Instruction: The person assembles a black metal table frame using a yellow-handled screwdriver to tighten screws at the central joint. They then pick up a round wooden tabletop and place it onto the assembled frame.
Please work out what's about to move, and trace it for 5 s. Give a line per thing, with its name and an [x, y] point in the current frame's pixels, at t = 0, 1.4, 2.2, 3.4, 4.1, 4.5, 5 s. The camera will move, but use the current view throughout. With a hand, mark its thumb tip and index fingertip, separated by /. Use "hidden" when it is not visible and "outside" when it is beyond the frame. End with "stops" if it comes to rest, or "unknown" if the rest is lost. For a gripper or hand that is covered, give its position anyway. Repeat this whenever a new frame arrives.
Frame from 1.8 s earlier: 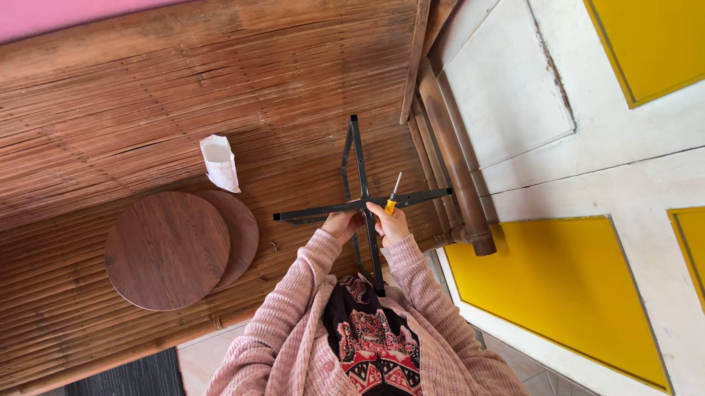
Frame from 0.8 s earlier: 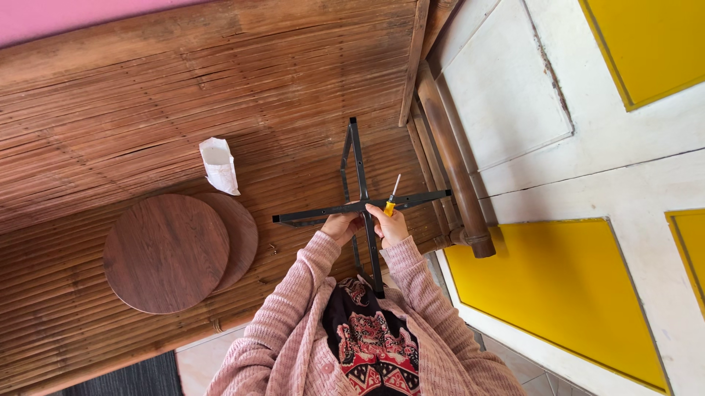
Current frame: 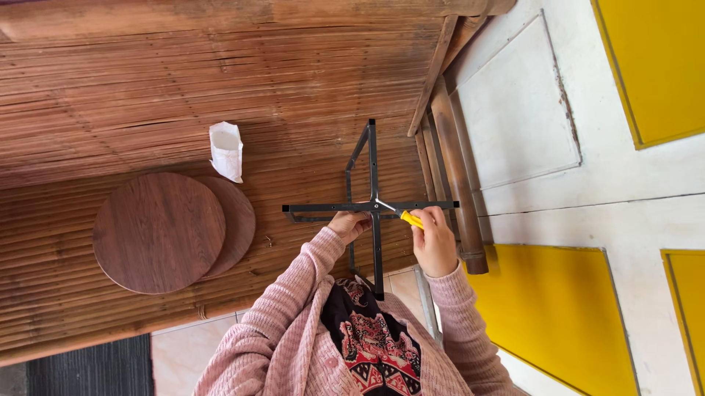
yellow-handled screwdriver: [407, 217] [384, 206] [389, 202] [391, 201] [393, 206] [393, 204] [390, 201]
right hand: [414, 225]/[414, 213] [398, 210]/[393, 201] [385, 202]/[407, 205] [395, 203]/[393, 189] [394, 202]/[408, 206] [389, 207]/[406, 205] [389, 203]/[400, 199]

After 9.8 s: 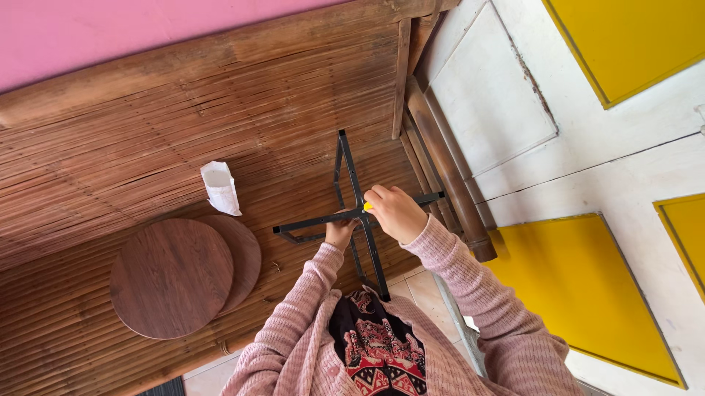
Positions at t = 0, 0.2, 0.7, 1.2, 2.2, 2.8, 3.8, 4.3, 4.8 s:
yellow-handled screwdriver: [368, 206] [369, 204] [370, 201] [371, 196] [370, 199] [373, 202] [367, 201] [370, 197] [394, 183]
right hand: [367, 209]/[372, 204] [369, 207]/[376, 201] [364, 201]/[379, 199] [360, 197]/[370, 189] [363, 203]/[372, 203] [377, 205]/[375, 198] [363, 202]/[374, 199] [364, 199]/[377, 197] [393, 184]/[403, 183]

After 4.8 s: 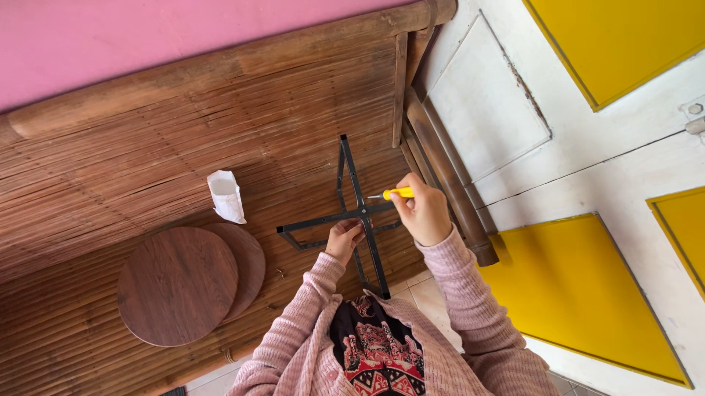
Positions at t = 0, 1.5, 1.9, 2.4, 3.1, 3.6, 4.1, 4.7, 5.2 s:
black metal table frame: [361, 212] [376, 220] [361, 211] [353, 191] [357, 182] [362, 191] [360, 200] [347, 205] [351, 200]
yellow-handled screwdriver: [394, 194] [418, 164] [397, 198] [429, 249] [429, 195] [423, 222] [415, 247] [391, 277] [397, 252]
left hand: [360, 223]/[360, 220] [379, 236]/[378, 216] [276, 219]/[303, 217] [284, 213]/[298, 230] [293, 231]/[310, 245] [283, 178]/[307, 195] [280, 212]/[287, 220] [275, 226]/[280, 227] [274, 200]/[278, 197]
right hand: [393, 194]/[403, 193] [427, 136]/[410, 145] [395, 174]/[383, 180] [429, 235]/[406, 238] [422, 190]/[418, 191] [409, 212]/[410, 207] [391, 243]/[398, 247] [367, 281]/[371, 268] [378, 250]/[380, 249]

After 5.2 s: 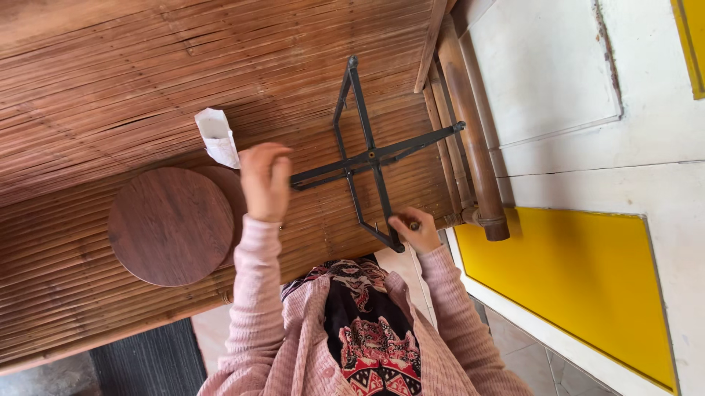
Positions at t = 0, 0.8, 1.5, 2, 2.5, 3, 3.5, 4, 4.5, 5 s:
black metal table frame: [368, 162] [363, 159] [364, 158] [380, 172] stops
yellow-handled screwdriver: [413, 225] [388, 199] [393, 197] [368, 224] [313, 252] [291, 246] [279, 253] [325, 245] [397, 245] [426, 207]
small metal screw: hidden hidden hidden hidden [274, 268] [269, 260] [263, 250] [298, 237] [367, 214] [392, 201]
left hand: [281, 160]/[286, 155] [345, 159]/[346, 155] [348, 157]/[347, 149] [279, 214]/[281, 203] [270, 267]/[267, 262] [275, 256]/[264, 258] [262, 251]/[261, 249] [301, 239]/[299, 237] [365, 209]/[372, 217] [360, 196]/[367, 204]
right hand: [392, 222]/[394, 220] [371, 192]/[375, 176] [374, 193]/[379, 177] [352, 217]/[354, 196] [311, 259]/[314, 251] [288, 251]/[290, 246] [264, 255]/[263, 242] [301, 237]/[301, 234] [384, 224]/[371, 214] [397, 197]/[398, 194]

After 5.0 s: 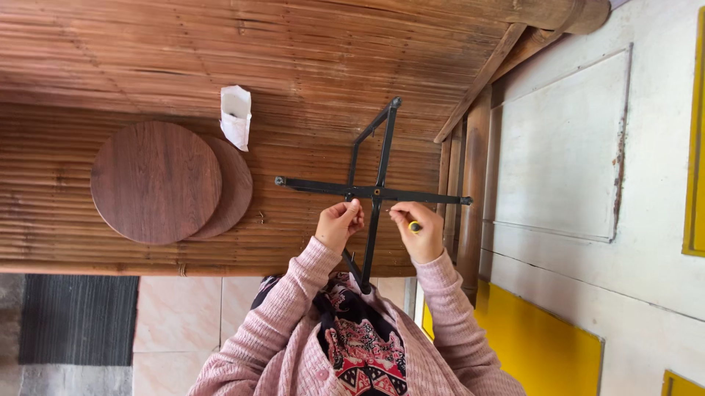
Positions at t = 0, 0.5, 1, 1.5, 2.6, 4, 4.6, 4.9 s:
yellow-handled screwdriver: [414, 227] [398, 196] [376, 205] [374, 205] [378, 199] [380, 187] [391, 181] [392, 192]
small metal screw: [387, 211] [375, 187] hidden hidden hidden hidden hidden hidden
right hand: [391, 210]/[393, 207] [381, 188]/[380, 183] [381, 193]/[377, 190] [371, 191]/[373, 187] [361, 198]/[376, 195] [367, 194]/[376, 186] [389, 187]/[391, 174] [398, 198]/[403, 191]

